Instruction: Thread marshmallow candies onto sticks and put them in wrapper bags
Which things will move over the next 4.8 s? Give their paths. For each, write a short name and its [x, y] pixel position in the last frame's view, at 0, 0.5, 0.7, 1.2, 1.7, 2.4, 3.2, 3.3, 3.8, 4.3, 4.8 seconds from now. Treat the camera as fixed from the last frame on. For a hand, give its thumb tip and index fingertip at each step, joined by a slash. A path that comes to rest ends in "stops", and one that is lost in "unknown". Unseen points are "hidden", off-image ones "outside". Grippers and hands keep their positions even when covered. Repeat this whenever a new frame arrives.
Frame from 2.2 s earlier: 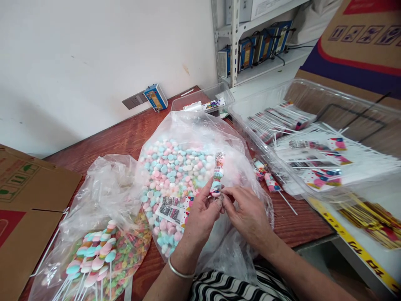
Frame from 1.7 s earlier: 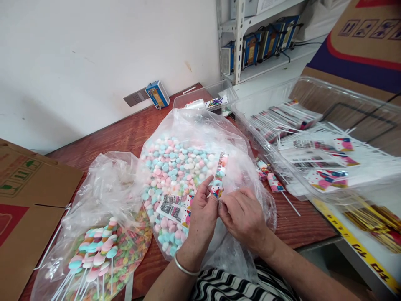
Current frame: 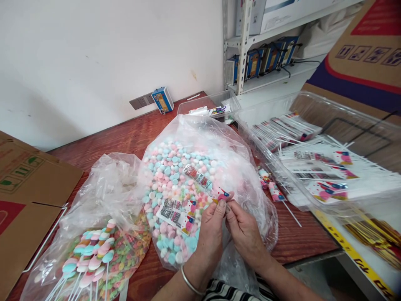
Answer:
marshmallow skewer in printed wrapper: [207, 183] [209, 183] [209, 180] [216, 189] [216, 189] [210, 184] [204, 177] [202, 179] [215, 179] [219, 188] [228, 223]
left hand: [224, 200]/[231, 196] [222, 199]/[224, 198] [215, 195]/[218, 199] [214, 193]/[223, 201] [221, 198]/[216, 194] [212, 192]/[209, 182] [214, 186]/[222, 191] [215, 189]/[223, 193] [224, 196]/[231, 188] [227, 205]/[228, 207] [237, 241]/[233, 240]
right hand: [226, 208]/[221, 213] [226, 210]/[226, 223] [226, 212]/[224, 221] [227, 205]/[226, 195] [224, 201]/[221, 196] [214, 205]/[215, 197] [223, 204]/[219, 204] [222, 202]/[218, 202] [229, 194]/[227, 204] [231, 210]/[229, 217] [251, 247]/[250, 263]

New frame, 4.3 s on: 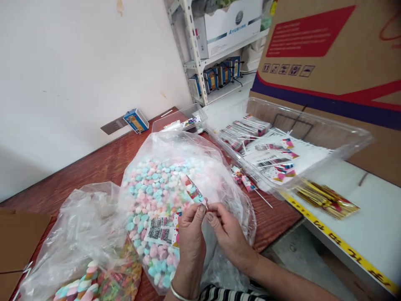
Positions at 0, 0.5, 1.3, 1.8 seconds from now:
marshmallow skewer in printed wrapper: [195, 193] [209, 224] [206, 203] [228, 209]
left hand: [205, 207]/[207, 209] [218, 238]/[216, 239] [213, 217]/[215, 218] [210, 221]/[216, 220]
right hand: [208, 210]/[209, 218] [231, 239]/[234, 255] [271, 220]/[270, 226] [235, 224]/[229, 219]

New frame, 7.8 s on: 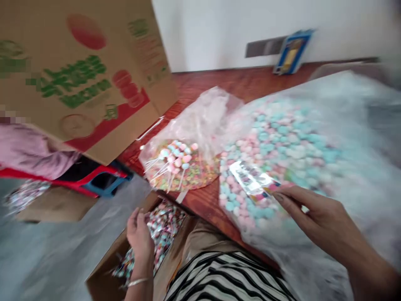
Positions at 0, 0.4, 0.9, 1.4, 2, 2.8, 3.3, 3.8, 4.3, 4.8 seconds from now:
clear printed wrapper bag: [254, 180] [260, 177] [256, 173] [267, 169] [268, 171] [267, 175] [153, 170] [117, 181] [121, 181] [124, 177]
right hand: [278, 198]/[271, 196] [306, 195]/[298, 195] [282, 178]/[275, 178] [294, 174]/[292, 170] [304, 179]/[298, 195] [292, 187]/[286, 193] unknown

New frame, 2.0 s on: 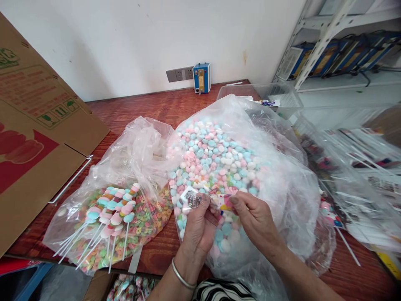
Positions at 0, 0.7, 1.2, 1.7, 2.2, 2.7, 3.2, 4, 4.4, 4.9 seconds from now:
clear printed wrapper bag: [204, 201] [205, 206] outside outside outside outside [55, 277] [143, 220] [153, 216] [162, 214]
pastel marshmallow skewer: hidden hidden hidden hidden hidden [117, 213] [142, 215] [191, 220] [205, 216] [213, 225]
left hand: [208, 194]/[206, 198] [213, 201]/[210, 205] [56, 283]/[55, 281] outside outside outside [75, 249]/[83, 255] [150, 210]/[152, 211] [164, 205]/[163, 206] [175, 207]/[174, 206]
right hand: [232, 197]/[234, 212] [226, 209]/[225, 216] unknown

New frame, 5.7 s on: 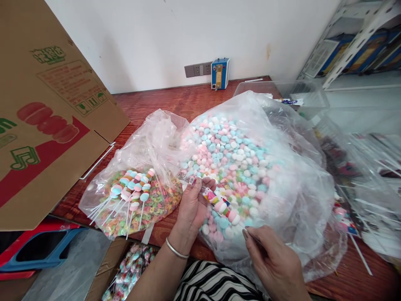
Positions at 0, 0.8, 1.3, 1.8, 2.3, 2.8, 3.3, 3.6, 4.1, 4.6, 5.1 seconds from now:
clear printed wrapper bag: [200, 188] [206, 189] [205, 186] [210, 177] [204, 177] [213, 178] [214, 176] [221, 177] [224, 176] stops
pastel marshmallow skewer: [222, 207] [221, 201] [224, 199] [227, 196] [224, 196] [226, 194] [227, 194] [230, 189] stops
left hand: [202, 178]/[202, 180] [210, 175]/[209, 180] [210, 175]/[213, 178] [222, 179]/[229, 186] [210, 169]/[215, 172] [224, 173]/[227, 178] [224, 168]/[225, 167] [229, 174]/[237, 179] [234, 177]/[242, 178] [234, 172]/[239, 173] [224, 167]/[230, 174]
right hand: [246, 237]/[244, 239] [241, 223]/[240, 236] [243, 217]/[243, 234] [241, 222]/[238, 226] [246, 216]/[238, 229] [242, 224]/[238, 224] [244, 223]/[237, 220] [244, 219]/[240, 209] [250, 214]/[246, 224] [249, 219]/[242, 225] [254, 216]/[244, 222]

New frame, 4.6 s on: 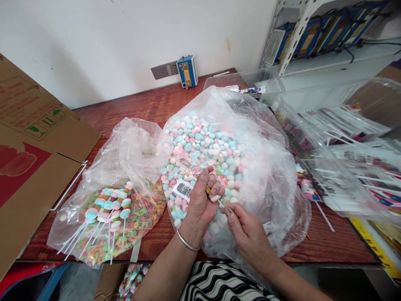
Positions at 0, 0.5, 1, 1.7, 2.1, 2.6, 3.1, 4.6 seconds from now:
clear printed wrapper bag: [197, 175] [197, 174] [200, 174] [203, 180] [210, 189] [216, 196] [220, 196] [205, 168]
pastel marshmallow skewer: [206, 185] [206, 184] [208, 182] [210, 188] [212, 198] [217, 203] [221, 203] [209, 176]
left hand: [206, 169]/[211, 169] [196, 166]/[204, 172] [203, 167]/[212, 175] [192, 163]/[201, 165] [211, 168]/[217, 174] [218, 178]/[219, 182] [226, 182]/[222, 182] [208, 161]/[212, 166]
right hand: [227, 211]/[223, 218] [230, 208]/[224, 216] [231, 208]/[228, 205] [226, 206]/[225, 218] [228, 209]/[223, 202] [228, 215]/[224, 217] [229, 226]/[222, 224] [228, 206]/[223, 206]

